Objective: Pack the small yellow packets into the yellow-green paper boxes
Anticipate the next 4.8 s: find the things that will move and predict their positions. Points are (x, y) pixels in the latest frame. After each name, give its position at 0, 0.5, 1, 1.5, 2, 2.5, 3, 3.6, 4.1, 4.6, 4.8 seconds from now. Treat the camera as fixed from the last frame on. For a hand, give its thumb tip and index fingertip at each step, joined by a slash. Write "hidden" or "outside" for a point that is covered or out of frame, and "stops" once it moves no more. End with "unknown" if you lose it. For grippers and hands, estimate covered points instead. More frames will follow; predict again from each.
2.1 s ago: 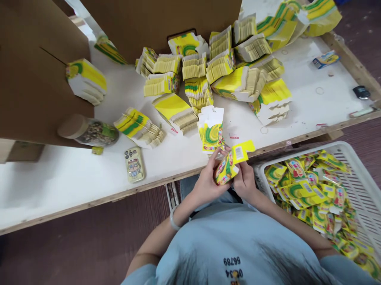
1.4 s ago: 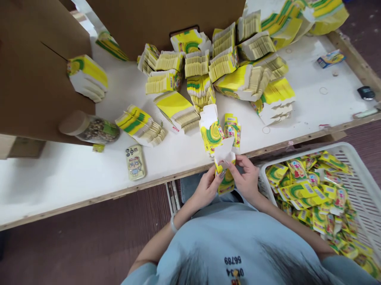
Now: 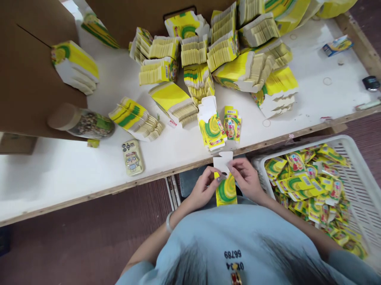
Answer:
yellow-green paper box: (226, 187) (225, 187) (253, 180) hidden hidden hidden hidden hidden hidden hidden hidden
yellow-green paper box: (211, 126) (211, 126) (211, 125) (197, 128) (229, 152) (220, 155) (219, 174) (219, 187) (220, 185) hidden hidden
yellow-green paper box: hidden hidden hidden (209, 124) (209, 124) (209, 124) (209, 124) (209, 124) (209, 124) (204, 129) (203, 134)
left hand: (222, 181)/(223, 171) (220, 175)/(220, 158) (214, 145)/(205, 138) (200, 137)/(194, 148) (225, 173)/(218, 140) (223, 162)/(226, 159) (217, 169)/(213, 154) (213, 173)/(219, 159) (211, 168)/(213, 152) (208, 130)/(199, 136) (208, 141)/(202, 152)
right hand: (231, 169)/(228, 169) (226, 185)/(219, 171) (262, 165)/(254, 160) (267, 143)/(273, 129) (230, 151)/(221, 142) (227, 146)/(227, 142) (224, 161)/(223, 155) (224, 186)/(216, 171) (224, 174)/(214, 164) (310, 161)/(318, 155) (261, 141)/(262, 129)

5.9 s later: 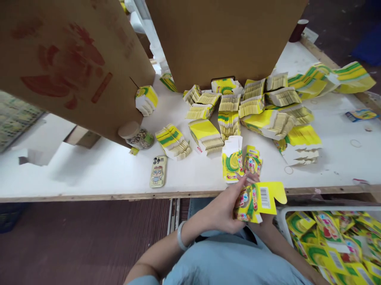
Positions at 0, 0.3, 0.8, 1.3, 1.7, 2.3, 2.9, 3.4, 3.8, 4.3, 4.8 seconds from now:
yellow-green paper box: (252, 202) (246, 195) (237, 192) (236, 200) (236, 217) (239, 230) (244, 226) (299, 240) (351, 254) stops
yellow-green paper box: (232, 162) (232, 162) (232, 162) (232, 162) (232, 162) (232, 162) (232, 162) (233, 157) (245, 175) (256, 187) (245, 183)
left hand: (247, 225)/(247, 177) (244, 221)/(246, 179) (247, 198)/(246, 194) (236, 195)/(217, 173) (236, 211)/(230, 193) (231, 206)/(238, 196) (239, 206)/(241, 191) (232, 164)/(223, 169) (236, 183)/(230, 189) (243, 206)/(247, 168) (246, 194)/(243, 195)

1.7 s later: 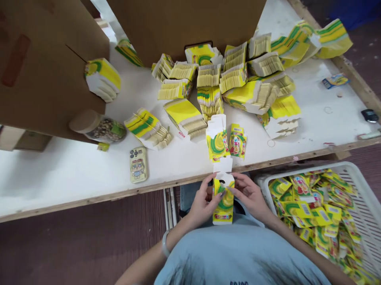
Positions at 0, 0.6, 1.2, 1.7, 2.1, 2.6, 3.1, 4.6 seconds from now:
yellow-green paper box: (223, 199) (227, 210) (231, 205) (279, 206) (318, 208) stops
yellow-green paper box: (217, 141) (217, 141) (217, 141) (216, 140) (228, 158) (240, 169) (229, 167) (229, 183)
left hand: (222, 194)/(216, 176) (218, 189)/(224, 177) (226, 188)/(227, 172) (215, 147)/(208, 154) (220, 166)/(216, 173) (230, 188)/(230, 150) (231, 176)/(229, 176) (222, 178)/(212, 157)
right hand: (231, 190)/(229, 177) (230, 212)/(225, 197) (235, 196)/(224, 187) (313, 178)/(327, 167) (230, 155)/(233, 142) (237, 164)/(228, 150) (234, 158)/(230, 155) unknown

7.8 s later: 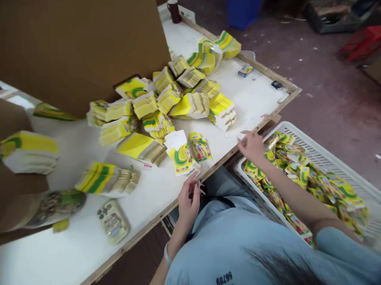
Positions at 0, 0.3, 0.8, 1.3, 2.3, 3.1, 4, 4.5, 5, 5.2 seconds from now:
yellow-green paper box: (200, 147) (202, 150) (185, 177) (183, 172) (187, 189) (191, 192) (210, 211) (211, 210) (263, 170) hidden
left hand: (198, 184)/(197, 175) (180, 192)/(178, 183) (200, 181)/(195, 167) (199, 183)/(200, 171) (200, 190)/(194, 172) (189, 189)/(197, 180) (197, 202)/(200, 187) (203, 201)/(203, 189) unknown
right hand: (240, 140)/(243, 135) (196, 144)/(205, 140) (183, 180)/(184, 171) (186, 166)/(184, 161) (187, 170)/(178, 169) (192, 177)/(192, 158) (210, 205)/(204, 197) (213, 204)/(204, 193) (256, 158)/(253, 156) (249, 158)/(252, 148)

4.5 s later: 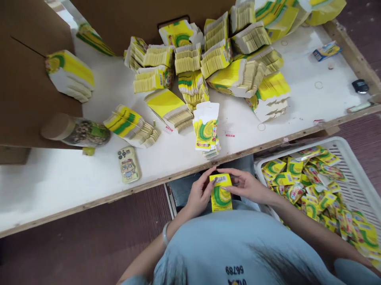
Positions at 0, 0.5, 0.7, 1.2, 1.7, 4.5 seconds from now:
yellow-green paper box: (221, 192) (289, 178) hidden hidden hidden hidden
yellow-green paper box: (206, 128) (206, 128) (205, 126) (216, 148) (221, 156) (216, 187)
right hand: (225, 188)/(217, 173) (289, 162)/(282, 158) (280, 159)/(286, 149) (220, 140)/(221, 136) (217, 155)/(206, 143) (222, 172)/(214, 167)

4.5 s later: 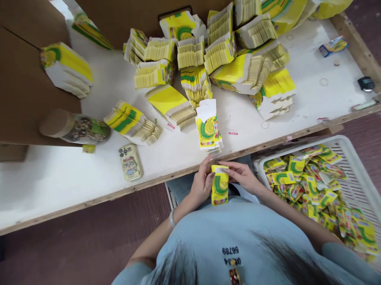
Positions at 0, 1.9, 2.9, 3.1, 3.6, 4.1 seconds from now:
yellow-green paper box: (208, 127) (220, 170) (224, 186) (222, 186) hidden hidden
yellow-green paper box: hidden (208, 125) (208, 125) (208, 125) (204, 129) (227, 155)
left hand: (212, 170)/(212, 156) (216, 169)/(202, 148) (217, 174)/(221, 163) (215, 171)/(218, 158) (203, 141)/(198, 151) (223, 170)/(224, 170)
right hand: (225, 170)/(217, 164) (223, 163)/(229, 149) (226, 182)/(221, 169) (226, 179)/(218, 168) (291, 155)/(294, 147) (234, 150)/(229, 146)

